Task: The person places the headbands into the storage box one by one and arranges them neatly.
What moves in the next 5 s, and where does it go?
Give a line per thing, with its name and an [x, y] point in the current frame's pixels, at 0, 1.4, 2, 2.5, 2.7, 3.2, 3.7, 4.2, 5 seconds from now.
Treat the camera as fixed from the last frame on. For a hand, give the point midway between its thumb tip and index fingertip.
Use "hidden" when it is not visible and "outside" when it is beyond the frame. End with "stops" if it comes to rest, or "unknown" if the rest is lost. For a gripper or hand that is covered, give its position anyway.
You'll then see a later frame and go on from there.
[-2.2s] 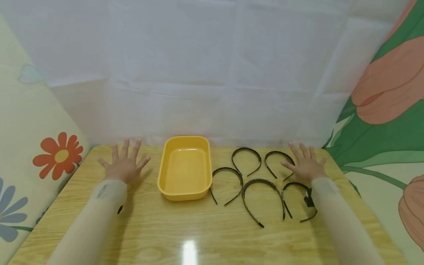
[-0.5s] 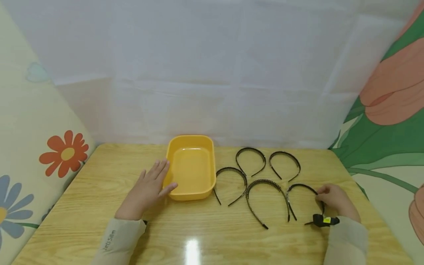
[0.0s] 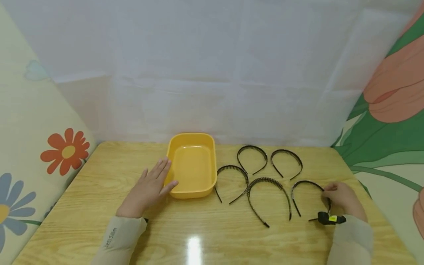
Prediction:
thin black headband: [311, 199] [290, 171] [267, 167] [248, 162] [239, 160] [220, 155] [207, 152] [195, 154] [189, 161]
right hand: [308, 191] [292, 165] [267, 158] [248, 151] [240, 150] [222, 145] [208, 142] [195, 145] [188, 154]

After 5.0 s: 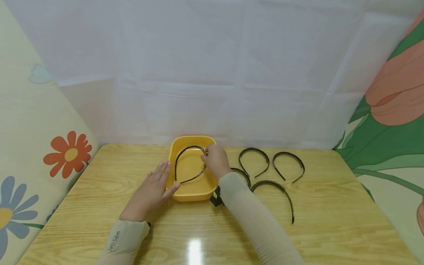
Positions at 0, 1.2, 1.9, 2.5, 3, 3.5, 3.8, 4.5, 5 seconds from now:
right hand: [190, 156] [185, 155] [196, 153] [225, 148] [250, 149] [275, 149] [282, 150] [288, 158] [286, 165]

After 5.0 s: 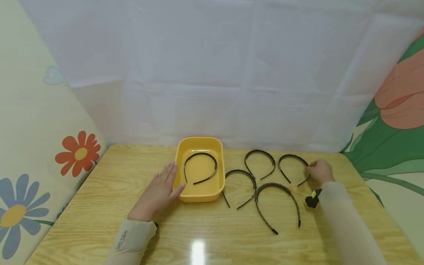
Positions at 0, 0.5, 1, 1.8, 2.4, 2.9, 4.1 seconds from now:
small black toothed headband: [294, 169] [294, 170] [295, 168] [289, 161] [279, 158] [268, 157] [232, 156]
right hand: [293, 167] [293, 171] [294, 166] [289, 158] [280, 154] [270, 152] [235, 150]

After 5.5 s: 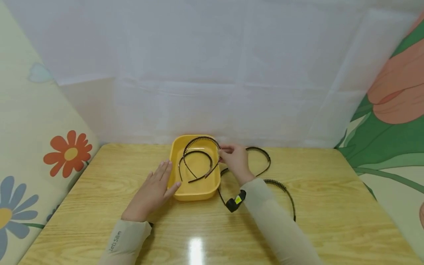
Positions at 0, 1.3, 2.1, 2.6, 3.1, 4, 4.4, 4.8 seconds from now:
small black toothed headband: [201, 156] [194, 163] [193, 165] stops
right hand: [205, 148] [192, 154] [191, 156] [193, 154] [209, 155] [258, 166] [267, 178] [271, 188]

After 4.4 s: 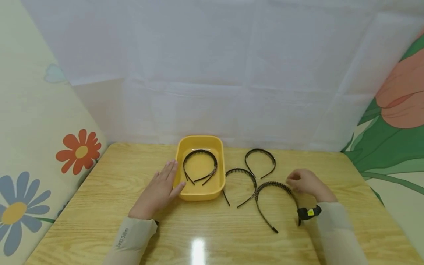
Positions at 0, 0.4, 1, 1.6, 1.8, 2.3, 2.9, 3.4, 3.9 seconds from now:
large black toothed headband: [277, 205] [277, 205] [278, 206] [282, 205] [283, 205] [284, 200] [283, 183] [276, 175] [264, 166]
right hand: [272, 180] [275, 189] [277, 195] [279, 191] [280, 190] [283, 185] [285, 174] [280, 166] [269, 158]

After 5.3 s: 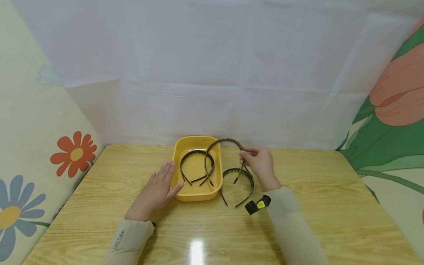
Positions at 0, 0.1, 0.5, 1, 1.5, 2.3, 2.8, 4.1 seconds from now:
large black toothed headband: [224, 160] [222, 160] [212, 158] [200, 161] [197, 163] [196, 167] [197, 171] [198, 173]
right hand: [227, 149] [224, 149] [215, 149] [204, 151] [199, 153] [196, 155] [198, 158] [249, 152]

